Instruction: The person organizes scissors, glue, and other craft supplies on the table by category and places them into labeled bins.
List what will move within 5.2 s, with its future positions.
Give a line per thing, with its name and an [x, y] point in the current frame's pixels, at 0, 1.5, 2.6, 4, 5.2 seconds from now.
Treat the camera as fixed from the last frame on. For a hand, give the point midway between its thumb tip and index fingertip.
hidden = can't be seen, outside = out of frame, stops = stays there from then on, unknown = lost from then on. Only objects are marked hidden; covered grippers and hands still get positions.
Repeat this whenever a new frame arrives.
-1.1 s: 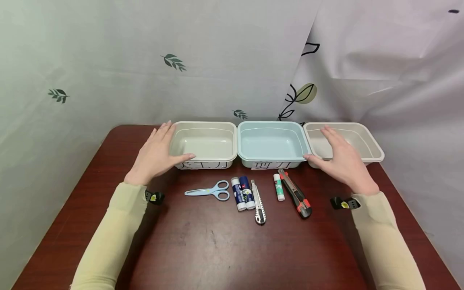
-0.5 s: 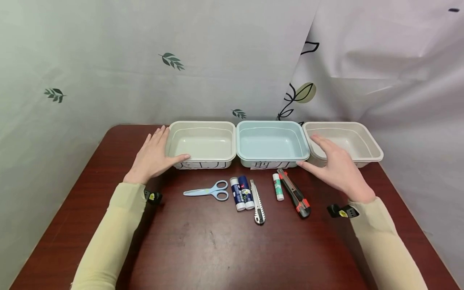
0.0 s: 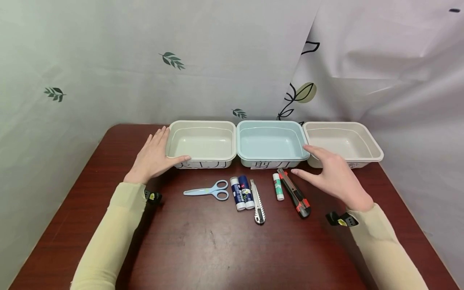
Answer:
red and black utility knife: [294, 193] [293, 193] [294, 192] [263, 181] [211, 127]
right hand: [298, 159] [288, 189] [291, 191] [259, 180] [208, 126]

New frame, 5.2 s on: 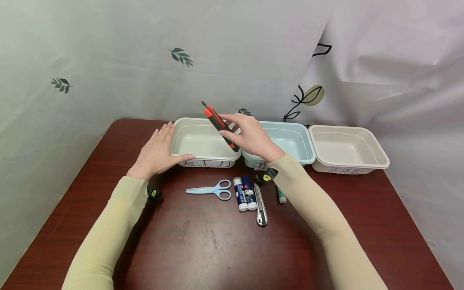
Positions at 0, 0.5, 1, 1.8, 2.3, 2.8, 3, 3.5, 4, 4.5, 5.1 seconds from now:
red and black utility knife: [220, 126] [211, 136] [210, 149] stops
right hand: [214, 125] [203, 134] [204, 135] [212, 117] [227, 117] [243, 128] [247, 135] [256, 153] [258, 175] [258, 191] [254, 203]

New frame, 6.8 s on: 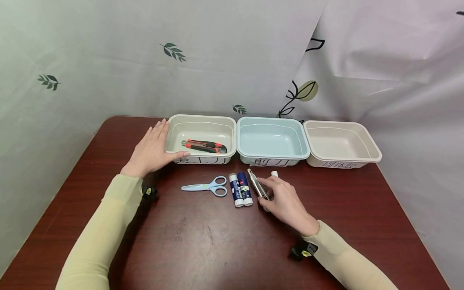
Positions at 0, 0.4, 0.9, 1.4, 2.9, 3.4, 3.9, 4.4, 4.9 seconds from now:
white and black utility knife: [258, 187] [259, 180] [258, 176] [250, 167] [223, 144] [217, 123] [208, 118] [207, 131] [206, 139]
right hand: [256, 190] [256, 183] [255, 178] [249, 173] [220, 146] [214, 125] [204, 119] [206, 128] [203, 123]

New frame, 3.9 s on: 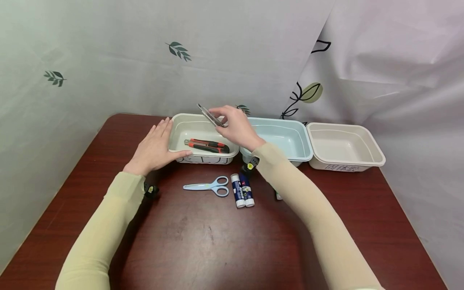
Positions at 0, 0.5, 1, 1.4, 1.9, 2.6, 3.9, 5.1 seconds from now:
white and black utility knife: [212, 118] [210, 131] [209, 139] stops
right hand: [208, 119] [209, 127] [207, 122] [208, 120] [214, 121] [224, 130] [219, 162] [211, 186]

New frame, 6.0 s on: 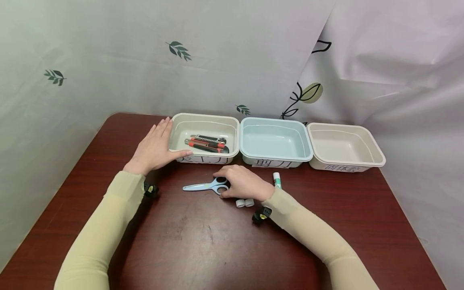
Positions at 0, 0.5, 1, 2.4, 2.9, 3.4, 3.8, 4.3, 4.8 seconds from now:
light blue scissors: [209, 186] [209, 187] [207, 186] [227, 181] [238, 181] [255, 174] [267, 169] [279, 158] [286, 147]
right hand: [213, 186] [213, 189] [212, 188] [233, 184] [244, 186] [261, 178] [272, 175] [285, 164] [292, 152]

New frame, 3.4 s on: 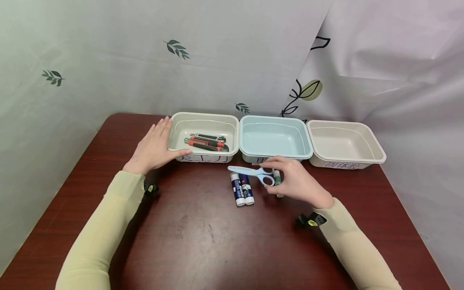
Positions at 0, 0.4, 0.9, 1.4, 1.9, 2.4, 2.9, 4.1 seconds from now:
light blue scissors: [254, 172] [266, 167] [278, 156] [285, 145] [284, 129] [278, 128] [273, 135] [269, 143]
right hand: [261, 177] [272, 173] [285, 162] [291, 150] [291, 135] [284, 132] [278, 138] [279, 131]

